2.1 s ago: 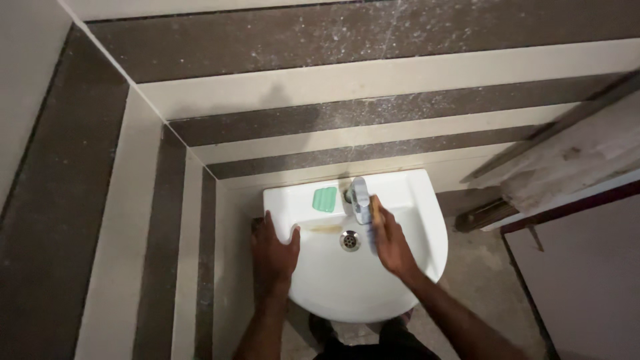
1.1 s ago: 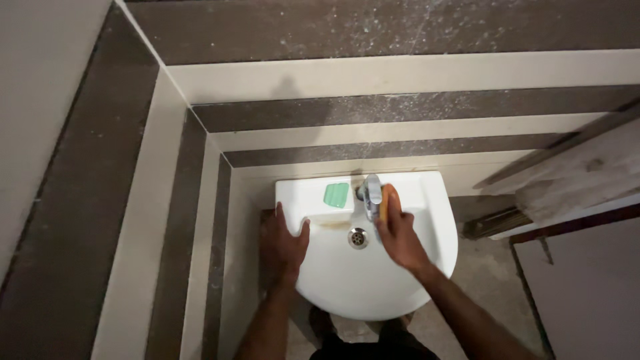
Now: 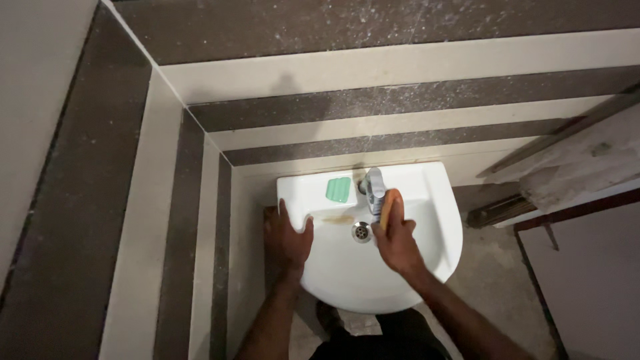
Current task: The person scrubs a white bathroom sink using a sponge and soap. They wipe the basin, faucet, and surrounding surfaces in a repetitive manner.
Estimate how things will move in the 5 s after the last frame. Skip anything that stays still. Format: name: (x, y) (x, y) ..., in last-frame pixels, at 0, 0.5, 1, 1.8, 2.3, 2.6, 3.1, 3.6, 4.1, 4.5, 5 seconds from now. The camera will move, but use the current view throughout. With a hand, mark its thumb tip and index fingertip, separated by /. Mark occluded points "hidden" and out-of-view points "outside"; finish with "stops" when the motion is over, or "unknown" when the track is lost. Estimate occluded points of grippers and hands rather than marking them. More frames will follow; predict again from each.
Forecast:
wooden scrub brush with blue and white bristles: (388, 213) (388, 211) (389, 206) (387, 191) (388, 185) (388, 211) (387, 214) (390, 203) (391, 203) (386, 189) (389, 189)
right hand: (375, 226)/(400, 197) (376, 225)/(398, 193) (378, 219)/(401, 186) (390, 192)/(391, 174) (396, 189)/(392, 167) (397, 222)/(396, 198) (395, 224)/(397, 200) (394, 212)/(398, 195) (396, 198)/(394, 182) (393, 182)/(389, 170) (396, 182)/(389, 169)

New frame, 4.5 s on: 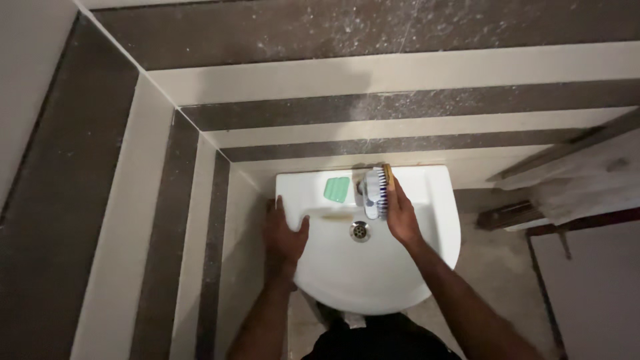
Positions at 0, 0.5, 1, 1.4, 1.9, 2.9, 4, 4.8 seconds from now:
wooden scrub brush with blue and white bristles: (385, 191) (388, 192) (386, 194) (387, 201) (387, 207) (382, 213) (381, 192) (382, 215)
right hand: (392, 185)/(390, 172) (394, 185)/(390, 171) (391, 188)/(391, 173) (390, 206)/(396, 181) (392, 210)/(392, 190) (374, 225)/(396, 199) (377, 201)/(393, 179) (371, 227)/(395, 199)

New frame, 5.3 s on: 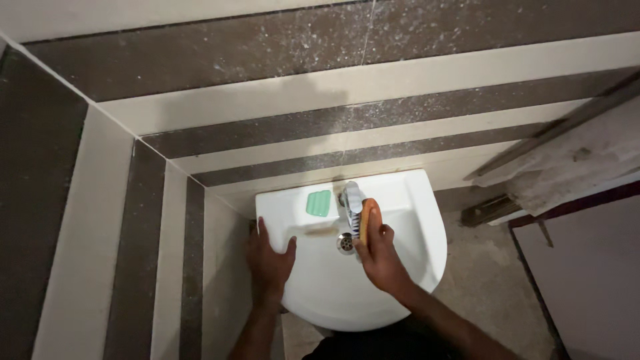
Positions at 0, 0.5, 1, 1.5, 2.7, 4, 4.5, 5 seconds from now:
wooden scrub brush with blue and white bristles: (366, 224) (367, 234) (372, 222) (375, 200) (384, 207) hidden hidden (325, 210)
right hand: (355, 240)/(375, 207) (373, 230)/(374, 208) (379, 218)/(372, 200) (371, 208)/(378, 182) (394, 201)/(384, 197) (344, 201)/(346, 199) (339, 214)/(334, 202) (340, 215)/(336, 204)

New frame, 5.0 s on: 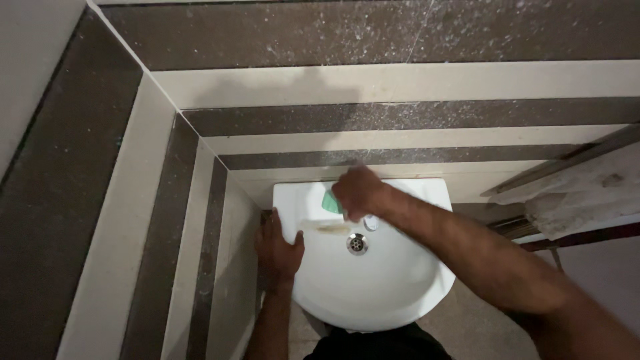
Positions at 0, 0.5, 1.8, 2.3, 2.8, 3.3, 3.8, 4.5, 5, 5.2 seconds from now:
wooden scrub brush with blue and white bristles: (343, 208) hidden (344, 202) (344, 206) (344, 210) (356, 223) (363, 235) (365, 238) (364, 244) (378, 244)
right hand: (357, 215)/(354, 204) (362, 207)/(361, 204) (362, 212)/(363, 213) (364, 209)/(363, 200) (366, 215)/(362, 209) (377, 242)/(359, 229) (380, 253)/(363, 240) (381, 252)/(363, 240) (381, 256)/(363, 247) (390, 253)/(375, 242)

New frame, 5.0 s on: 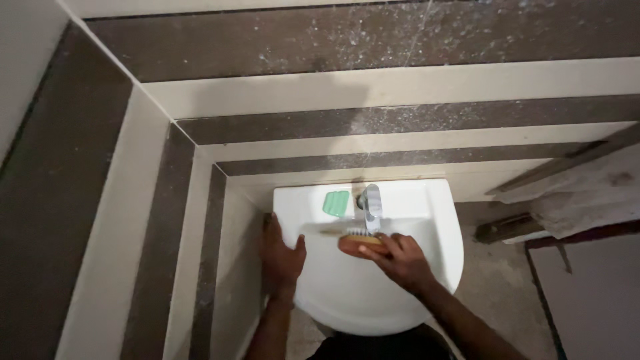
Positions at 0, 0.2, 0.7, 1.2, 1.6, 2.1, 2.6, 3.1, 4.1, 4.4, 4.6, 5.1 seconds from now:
wooden scrub brush with blue and white bristles: (364, 244) (378, 244) (382, 234) (383, 233) (385, 230) (387, 211) (386, 210) (387, 217) (351, 213) (352, 205) (350, 196) (350, 208)
right hand: (381, 256)/(363, 247) (390, 252)/(375, 242) (395, 233)/(368, 241) (397, 231)/(373, 239) (397, 227)/(377, 240) (396, 208)/(381, 217) (396, 203)/(385, 224) (400, 213)/(381, 233) (357, 236)/(355, 222) (357, 218)/(353, 202) (357, 230)/(354, 203) (363, 224)/(356, 205)

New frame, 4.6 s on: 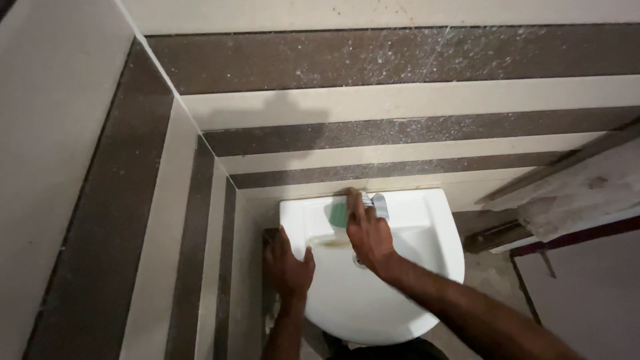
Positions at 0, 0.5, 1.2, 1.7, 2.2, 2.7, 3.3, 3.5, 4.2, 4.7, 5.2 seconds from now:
wooden scrub brush with blue and white bristles: (358, 207) (360, 218) (361, 221) (366, 236) (368, 246) (382, 262) (380, 255) (376, 258) (388, 245) (385, 253) (390, 241)
right hand: (367, 239)/(362, 213) (373, 233)/(365, 215) (371, 246)/(363, 215) (383, 256)/(365, 229) (382, 265)/(364, 243) (393, 289)/(383, 267) (397, 251)/(377, 252) (394, 259)/(371, 257) (386, 250)/(380, 242) (378, 256)/(401, 250) (372, 253)/(404, 227)

